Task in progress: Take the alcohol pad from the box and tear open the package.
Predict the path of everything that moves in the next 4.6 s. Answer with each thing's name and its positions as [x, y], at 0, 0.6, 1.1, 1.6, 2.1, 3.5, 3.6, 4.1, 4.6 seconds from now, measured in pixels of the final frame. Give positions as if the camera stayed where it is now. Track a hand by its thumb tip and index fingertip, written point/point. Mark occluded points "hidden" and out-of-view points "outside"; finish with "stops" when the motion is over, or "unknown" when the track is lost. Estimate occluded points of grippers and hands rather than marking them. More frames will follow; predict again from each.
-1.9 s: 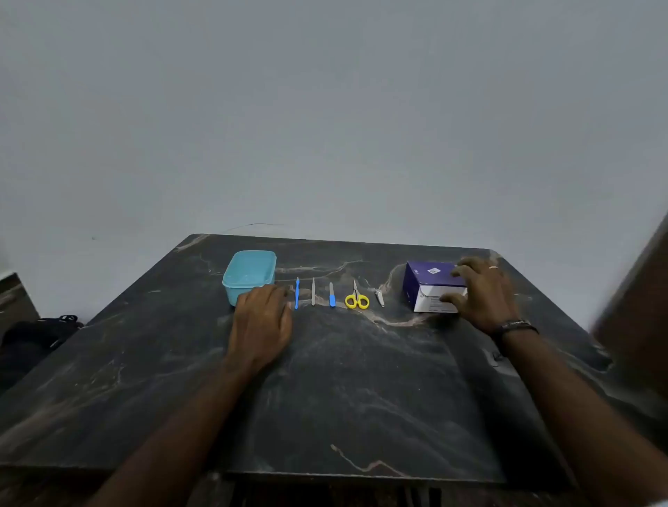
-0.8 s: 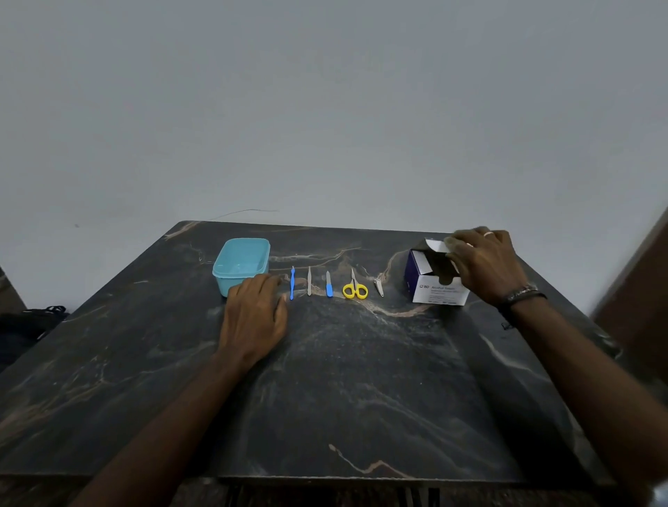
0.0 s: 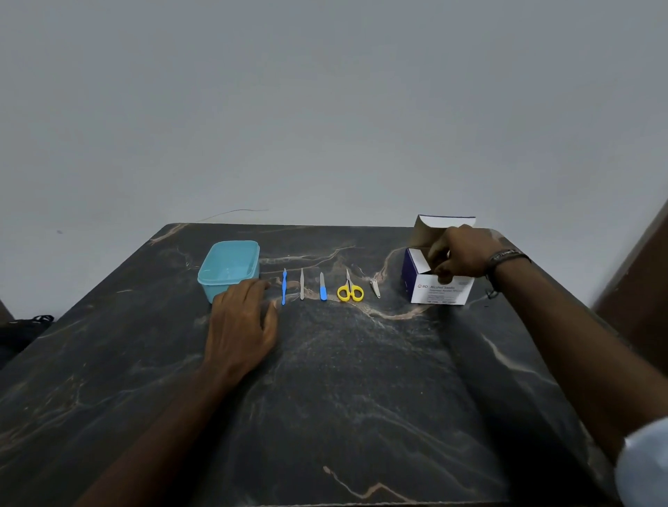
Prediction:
small alcohol pad wrapper: hidden hidden hidden [446, 265] [438, 263] [320, 310] [319, 310] [321, 312] [313, 308]
left hand: [275, 309]/[266, 289] [272, 308]/[266, 290] [273, 306]/[265, 289] [272, 308]/[264, 290] [272, 307]/[267, 290] [330, 328]/[314, 281] [330, 328]/[314, 280] [327, 330]/[316, 283] [320, 322]/[310, 277]
right hand: [444, 275]/[438, 271] [445, 279]/[445, 277] [450, 267]/[441, 268] [450, 253]/[440, 257] [440, 249]/[438, 247] [329, 308]/[328, 300] [328, 310]/[327, 301] [332, 307]/[331, 304] [327, 311]/[324, 308]

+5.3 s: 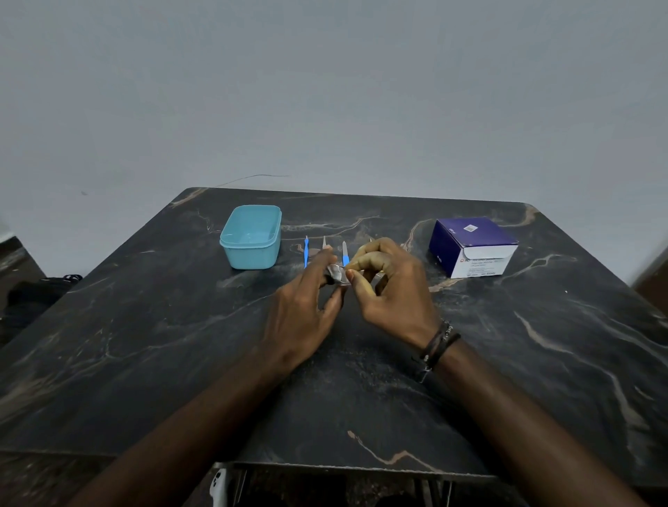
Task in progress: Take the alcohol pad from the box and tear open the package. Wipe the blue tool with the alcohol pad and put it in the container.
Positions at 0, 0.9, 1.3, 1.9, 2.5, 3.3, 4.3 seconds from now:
white alcohol pad: hidden hidden [346, 276] [361, 268] hidden hidden [411, 236]
left hand: [343, 291]/[332, 244] [336, 298]/[337, 264] [340, 297]/[337, 262] [347, 293]/[338, 258] [355, 298]/[340, 254] [307, 274]/[304, 259] [311, 262]/[307, 263]
right hand: [351, 273]/[350, 271] [352, 280]/[348, 279] [350, 273]/[355, 280] [377, 263]/[364, 261] [353, 275]/[353, 281] [414, 224]/[412, 230] [416, 238]/[413, 233]

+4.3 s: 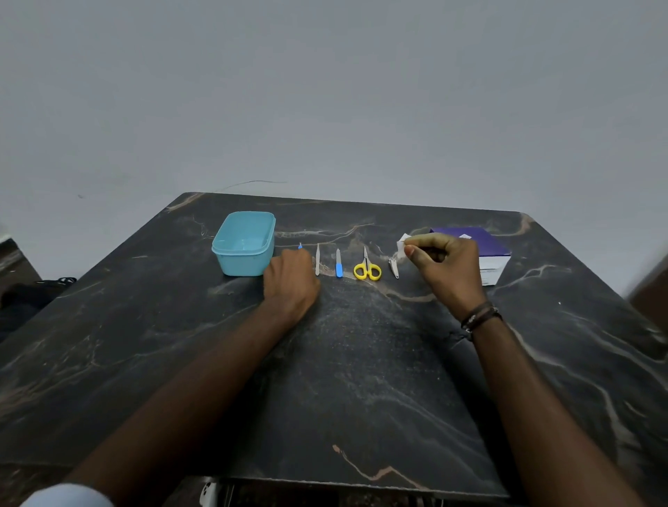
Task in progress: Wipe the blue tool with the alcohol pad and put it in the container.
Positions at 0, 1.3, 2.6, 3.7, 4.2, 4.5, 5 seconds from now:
white alcohol pad: [403, 246] [378, 254] [379, 246] [379, 249] [380, 255] [385, 253] [386, 252]
slim blue manicure tool: [301, 247] [357, 256] [364, 277] [369, 283] stops
left hand: [304, 269]/[299, 270] [344, 278]/[349, 274] [358, 292]/[366, 289] [362, 296]/[371, 294] stops
right hand: [408, 247]/[405, 242] [386, 254]/[380, 251] [389, 258]/[371, 245] [381, 244]/[371, 253] [380, 250]/[376, 249] [387, 248]/[381, 250] [387, 245]/[381, 252]

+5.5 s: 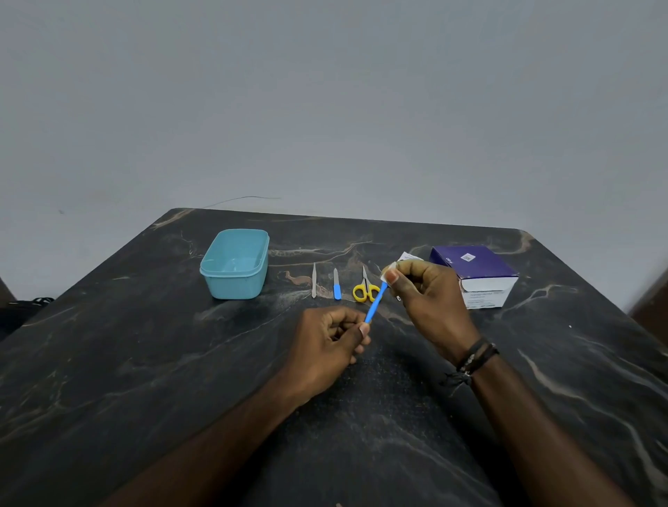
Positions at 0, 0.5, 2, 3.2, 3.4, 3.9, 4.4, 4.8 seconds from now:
white alcohol pad: [387, 275] [391, 271] [402, 261] [376, 279] [378, 276] [371, 281] [365, 286] [363, 287]
right hand: [386, 270]/[383, 279] [390, 265]/[385, 272] [404, 256]/[400, 256] [379, 273]/[372, 279] [382, 271]/[377, 274] [373, 275]/[368, 285] [367, 278]/[363, 284] [366, 280]/[362, 287]

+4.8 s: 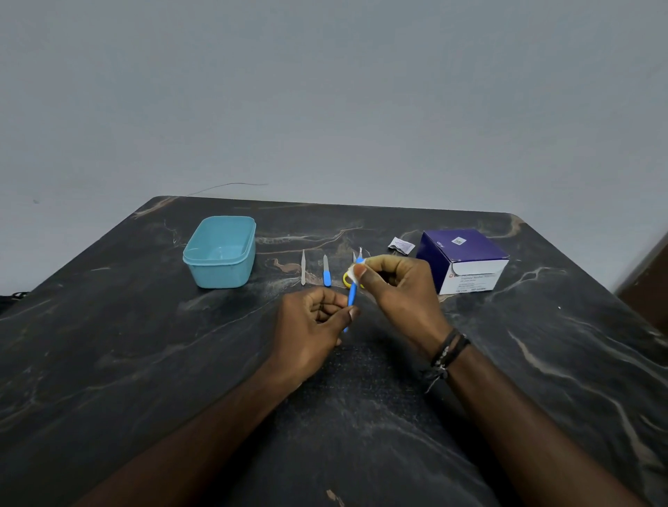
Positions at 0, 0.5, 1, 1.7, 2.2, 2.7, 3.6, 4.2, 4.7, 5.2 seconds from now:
right hand: [356, 265]/[351, 272] [360, 260]/[356, 266] [357, 263]/[353, 268] [355, 270]/[349, 272] [356, 266]/[352, 269] [353, 270]/[349, 274] [345, 278]/[342, 279] [355, 267]/[350, 268] [350, 274]/[346, 274] [348, 275]/[343, 277]

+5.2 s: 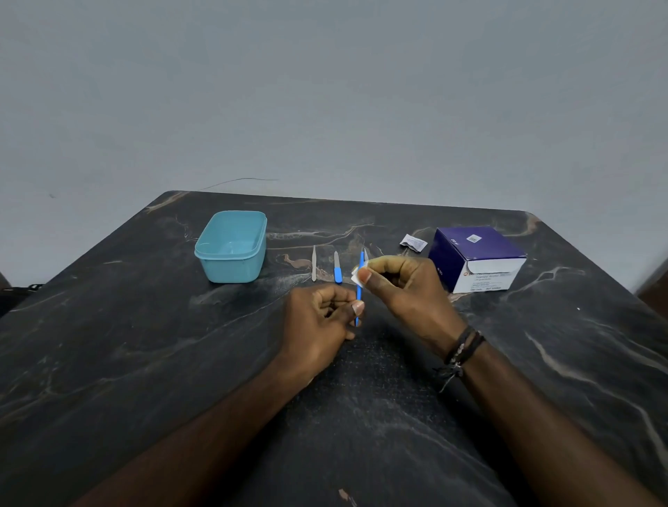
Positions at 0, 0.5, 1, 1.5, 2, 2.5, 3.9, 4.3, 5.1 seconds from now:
white alcohol pad: [357, 276] [355, 281] [347, 302] [346, 296] [347, 297] [341, 305] [339, 320] [344, 327] [344, 315]
slim blue manicure tool: [359, 290] [359, 289] [352, 318] [349, 314] [348, 313] [346, 313] [334, 297] stops
left hand: [360, 301]/[362, 301] [359, 300]/[362, 300] [345, 274]/[349, 280] [338, 271]/[345, 283] [337, 272]/[342, 281] [332, 272]/[337, 282] [318, 258]/[323, 267] [317, 257]/[322, 268] [321, 261]/[327, 272]
right hand: [361, 271]/[356, 273] [358, 273]/[355, 278] [343, 293]/[343, 302] [345, 291]/[341, 298] [348, 290]/[343, 297] [339, 298]/[339, 304] [337, 315]/[338, 325] [340, 322]/[340, 329] [343, 309]/[342, 319]

